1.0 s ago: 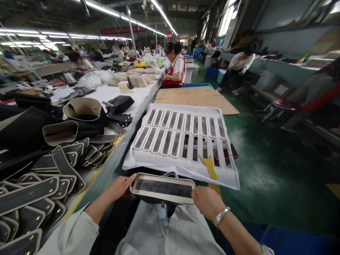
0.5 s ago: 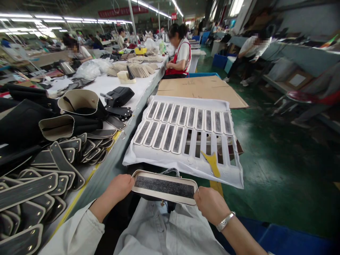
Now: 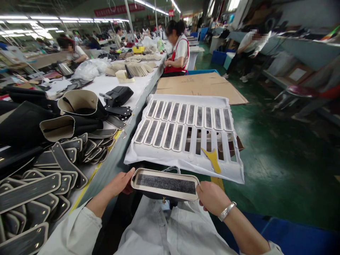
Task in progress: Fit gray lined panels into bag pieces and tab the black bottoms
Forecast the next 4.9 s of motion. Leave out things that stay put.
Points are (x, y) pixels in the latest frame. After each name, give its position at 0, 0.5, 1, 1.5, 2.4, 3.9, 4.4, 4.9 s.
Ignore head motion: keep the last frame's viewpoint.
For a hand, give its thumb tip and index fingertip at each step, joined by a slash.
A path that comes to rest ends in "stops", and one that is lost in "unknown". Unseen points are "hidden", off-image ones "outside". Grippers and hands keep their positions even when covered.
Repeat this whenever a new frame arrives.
left hand: (136, 171)/(135, 186) (138, 174)/(136, 185) (138, 176)/(136, 188) (136, 176)/(135, 186) (133, 177)/(134, 185) (140, 177)/(136, 180) (180, 201)/(186, 192) (178, 196)/(186, 191)

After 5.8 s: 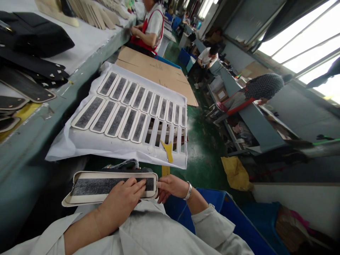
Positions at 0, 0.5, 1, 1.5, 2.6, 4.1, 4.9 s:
black bag piece with gray lined panel: (112, 188) (111, 189) (116, 190) (117, 188) (123, 191) (116, 191) (115, 191)
left hand: (137, 196)/(146, 188) (134, 199)/(146, 189) (73, 182)/(73, 176) (77, 183)/(83, 173) (138, 182)/(146, 177) (111, 179)/(123, 178) (84, 178)/(99, 175)
right hand: (156, 184)/(157, 192) (150, 184)/(154, 194) (153, 184)/(156, 194) (149, 183)/(155, 193) (153, 176)/(154, 180) (125, 176)/(119, 175) (100, 177)/(97, 173)

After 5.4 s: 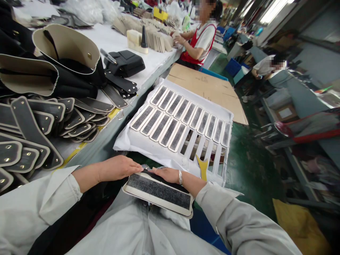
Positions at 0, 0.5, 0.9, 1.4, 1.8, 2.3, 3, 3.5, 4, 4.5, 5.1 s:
black bag piece with gray lined panel: (158, 193) (158, 193) (161, 195) (165, 195) (161, 202) (163, 201) (161, 203) (158, 197) (158, 195) (157, 192) (160, 195)
left hand: (133, 172)/(143, 173) (133, 173)/(140, 174) (138, 175)/(143, 173) (149, 190)/(154, 183) (172, 218)/(175, 214) (174, 215)/(176, 216) (155, 208)/(154, 207) (153, 201)/(152, 200) (136, 192)/(133, 195) (125, 188)/(125, 186) (127, 191)/(131, 179)

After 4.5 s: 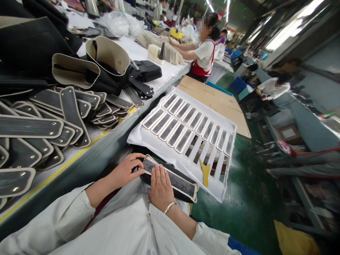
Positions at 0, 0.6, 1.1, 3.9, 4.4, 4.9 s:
yellow plastic scraper tool: (205, 172) (205, 172) (205, 172) (205, 174) (206, 168) (200, 200)
left hand: (143, 170)/(143, 170) (144, 173)/(148, 164) (151, 182)/(164, 168) (176, 197)/(179, 178) (191, 209)/(196, 183) (189, 206)/(196, 186)
right hand: (147, 185)/(153, 169) (157, 200)/(161, 180) (171, 199)/(178, 175) (210, 177)/(211, 179) (210, 176)/(209, 173) (216, 196)/(211, 208)

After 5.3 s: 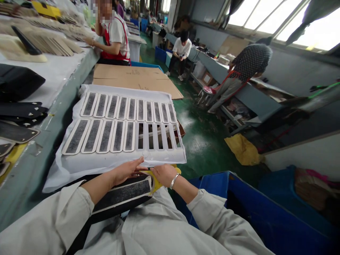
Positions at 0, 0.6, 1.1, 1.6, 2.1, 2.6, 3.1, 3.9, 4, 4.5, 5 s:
black bag piece with gray lined panel: (120, 196) (122, 195) (122, 196) (122, 199) (123, 199) (123, 200) (126, 199) (114, 203) stops
yellow plastic scraper tool: (158, 180) (157, 182) (156, 184) (156, 185) (155, 187) (160, 195) (170, 183) (161, 195) (161, 193) (160, 191) (162, 190)
left hand: (144, 157)/(146, 163) (151, 168)/(152, 174) (151, 171)/(152, 176) (150, 174)/(155, 176) (150, 176)/(153, 179) (147, 178)/(151, 178) (148, 180)/(152, 179) (144, 202)/(154, 171) (144, 202)/(154, 171) (148, 203)/(151, 170) (153, 206)/(151, 171)
right hand: (152, 170)/(156, 175) (152, 169)/(157, 176) (152, 171)/(155, 177) (151, 173)/(155, 179) (150, 176)/(155, 181) (154, 181)/(160, 190) (168, 168)/(165, 181) (166, 200)/(169, 197) (165, 197)/(167, 195) (165, 193)/(166, 191) (165, 192)/(165, 193)

